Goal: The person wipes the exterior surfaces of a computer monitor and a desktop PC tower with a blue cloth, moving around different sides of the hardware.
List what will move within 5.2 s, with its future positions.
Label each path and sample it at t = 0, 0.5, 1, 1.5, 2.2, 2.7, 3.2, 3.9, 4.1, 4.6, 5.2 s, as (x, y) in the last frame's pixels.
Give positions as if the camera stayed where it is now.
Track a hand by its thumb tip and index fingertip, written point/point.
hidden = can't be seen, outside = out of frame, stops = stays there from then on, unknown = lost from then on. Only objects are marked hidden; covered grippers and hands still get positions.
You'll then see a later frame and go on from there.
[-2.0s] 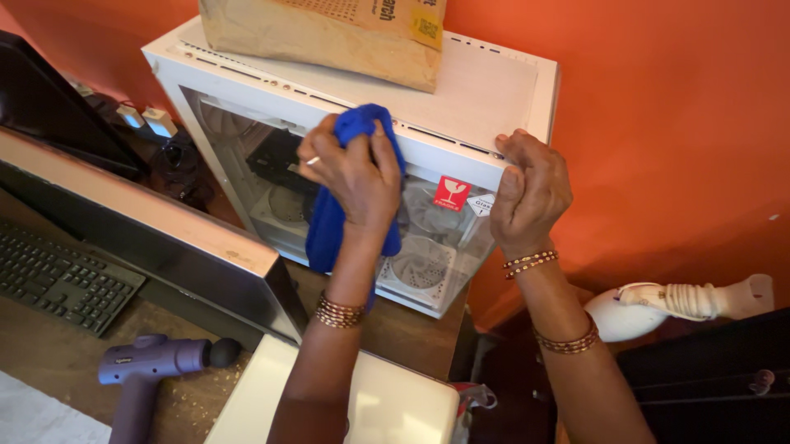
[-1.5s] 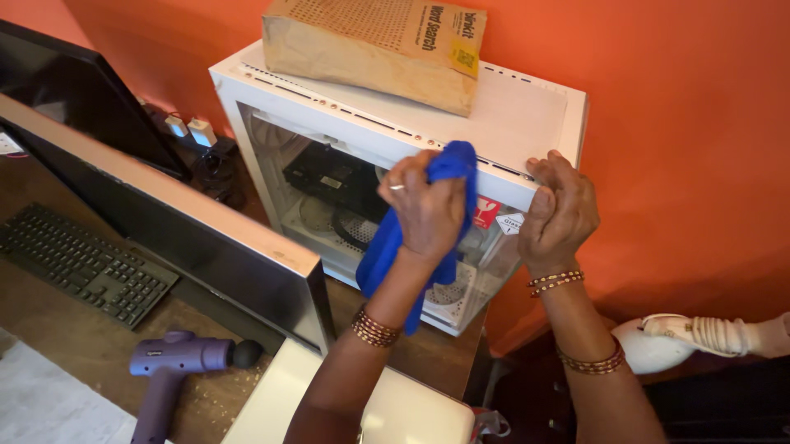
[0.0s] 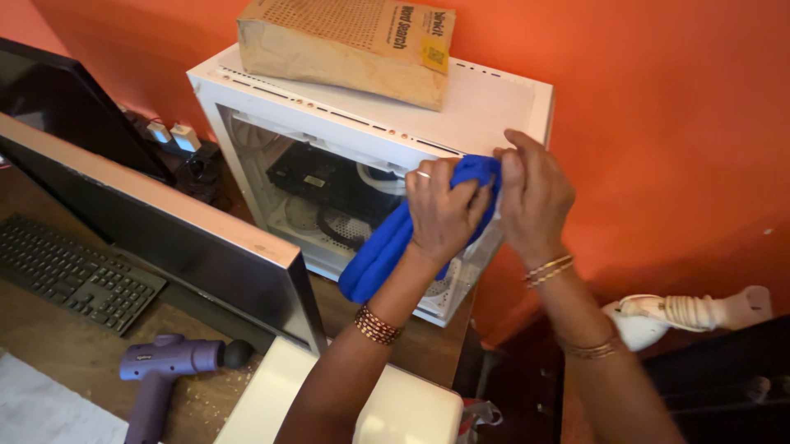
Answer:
blue cloth: (407, 232) (403, 232) (401, 232) (401, 232) (398, 231) (399, 238) (416, 281) (441, 260) (436, 263) (386, 284) (365, 244)
left hand: (487, 186)/(475, 183) (486, 181)/(472, 183) (485, 182)/(473, 178) (484, 184)/(471, 183) (485, 184)/(473, 185) (482, 188)/(472, 186) (430, 252)/(431, 242) (474, 209)/(458, 186) (462, 222)/(451, 195) (373, 245)/(355, 230) (449, 208)/(442, 182)
right hand: (515, 154)/(515, 135) (517, 139)/(511, 128) (511, 163)/(509, 162) (509, 169)/(515, 167) (520, 175)/(507, 170) (490, 167)/(489, 151) (504, 159)/(493, 156) stops

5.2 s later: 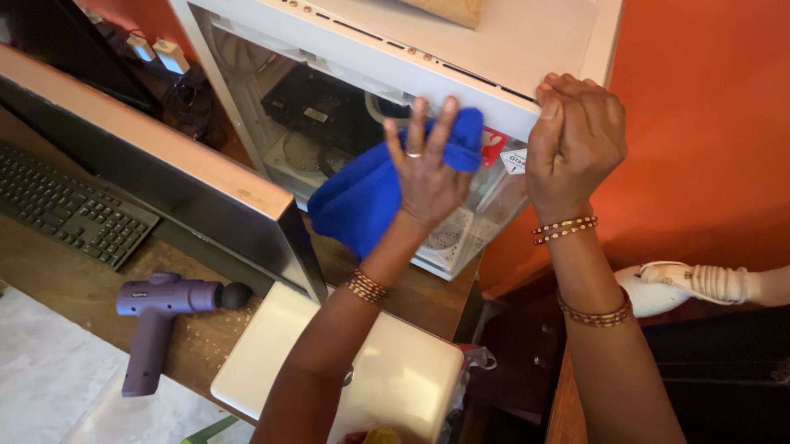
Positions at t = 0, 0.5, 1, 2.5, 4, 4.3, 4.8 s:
blue cloth: (377, 191) (353, 184) (379, 260) (357, 260) (362, 153) (399, 188) (425, 232)
left hand: (477, 154)/(472, 122) (359, 123)/(329, 93) (329, 200)/(326, 205) (296, 205)/(306, 206) (474, 132)/(432, 88) (521, 195)/(508, 162) (512, 243)/(521, 226)
right hand: (554, 97)/(541, 94) (555, 98)/(541, 92) (554, 99)/(540, 94) (563, 117)/(544, 103) (562, 96)/(548, 81) stops

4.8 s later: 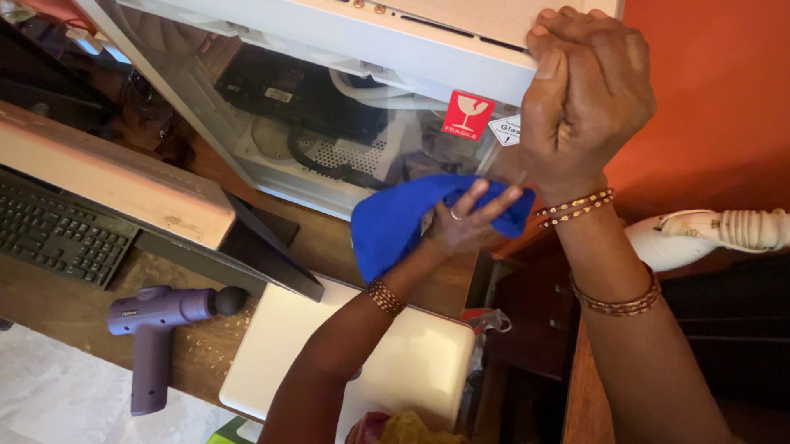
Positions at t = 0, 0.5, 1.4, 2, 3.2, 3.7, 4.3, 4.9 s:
blue cloth: (413, 220) (408, 242) (410, 270) (443, 289) (481, 271) (500, 241) (480, 269) (503, 217)
left hand: (512, 220)/(520, 202) (501, 243)/(490, 216) (485, 280)/(471, 280) (491, 273)/(487, 282) (436, 254)/(428, 259) (443, 250)/(434, 257) stops
right hand: (554, 53)/(534, 33) (559, 49)/(536, 36) (543, 41)/(532, 40) (496, 312)/(503, 280) (465, 260)/(474, 235) (494, 228)/(504, 198) (462, 259)/(469, 241) (489, 205)/(507, 169)

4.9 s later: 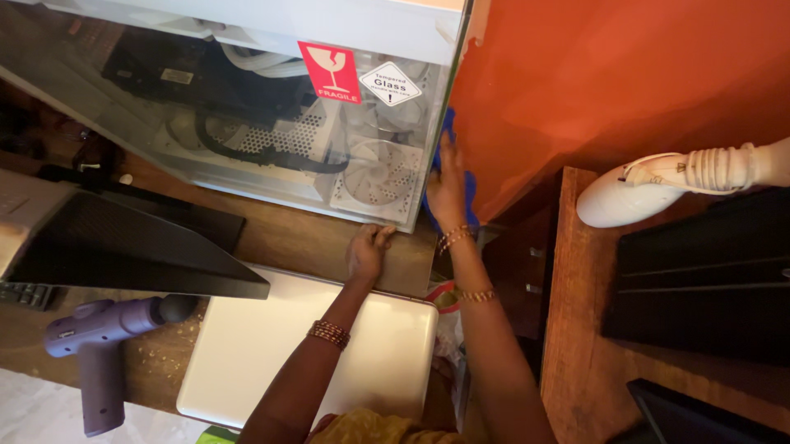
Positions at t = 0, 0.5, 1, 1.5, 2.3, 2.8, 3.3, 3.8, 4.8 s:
blue cloth: (449, 185) (438, 244) (441, 190) (447, 223) (426, 267) (384, 264) (403, 252) (413, 259) (340, 240)
left hand: (392, 228)/(386, 238) (390, 228)/(385, 233) (392, 228)/(387, 234) (389, 230)/(386, 234) (394, 233)/(396, 236) (332, 244)/(338, 242) (367, 231)/(378, 230) (375, 225)/(375, 220) (213, 194)/(211, 191)
right hand: (435, 174)/(446, 132) (417, 244)/(420, 215) (444, 189)/(452, 138) (422, 218)/(422, 190) (395, 269)/(401, 264) (413, 262)/(417, 245) (407, 230)/(415, 224) (411, 234)/(418, 223) (382, 228)/(406, 201)

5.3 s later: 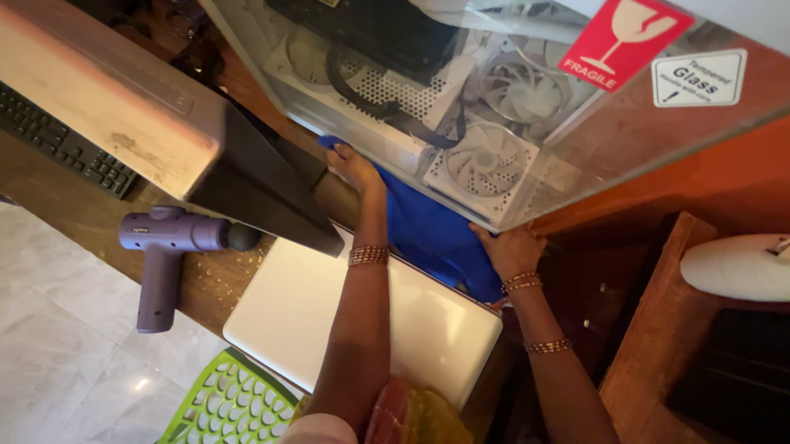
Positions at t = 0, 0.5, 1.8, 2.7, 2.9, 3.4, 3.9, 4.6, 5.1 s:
blue cloth: (426, 232) (449, 256) (435, 248) (460, 257) (461, 260) (440, 269) (407, 269) (546, 258) (474, 314)
left hand: (340, 147)/(332, 145) (408, 191)/(382, 180) (376, 199)/(366, 197) (450, 208)/(429, 195) (446, 227)/(438, 212) (387, 286)/(385, 268) (338, 292)/(331, 282) (448, 329)/(458, 302) (437, 397)/(449, 367)
right hand: (470, 228)/(506, 216) (470, 233)/(517, 215) (472, 231)/(507, 222) (482, 228)/(511, 221) (470, 229)/(503, 218) (471, 233)/(500, 219) (495, 271)/(498, 272) (598, 171)/(702, 149) (500, 239)/(537, 200)

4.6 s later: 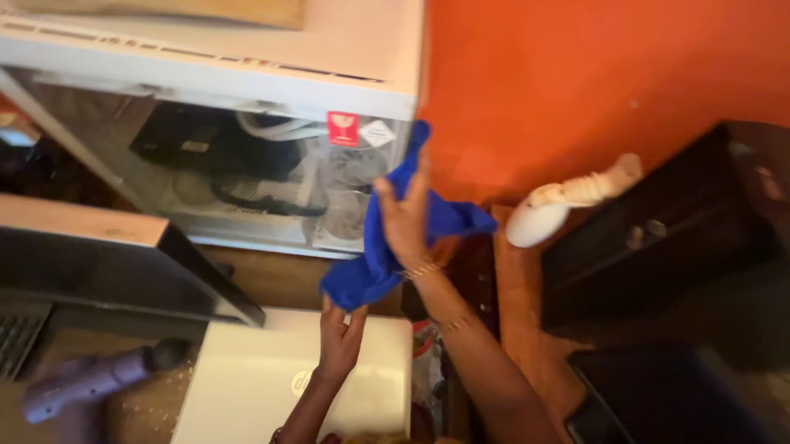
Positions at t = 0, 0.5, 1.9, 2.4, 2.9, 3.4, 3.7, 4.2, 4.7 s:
blue cloth: (389, 234) (384, 299) (391, 241) (385, 237) (405, 207) (389, 250) (411, 201) (400, 215) (400, 207)
left hand: (361, 307)/(360, 287) (377, 356)/(375, 332) (434, 87)/(434, 45) (443, 99)/(439, 92) (426, 97)/(452, 81) (425, 94)/(449, 83) (438, 90)/(464, 65) (424, 95)/(458, 74) (433, 92)/(462, 66)
right hand: (384, 179)/(423, 151) (384, 246)/(394, 212) (402, 195)/(407, 161) (391, 224)/(405, 185) (416, 174)/(415, 126) (393, 201)/(397, 173) (417, 130)/(415, 97) (408, 143)/(407, 117) (417, 166)/(410, 134)

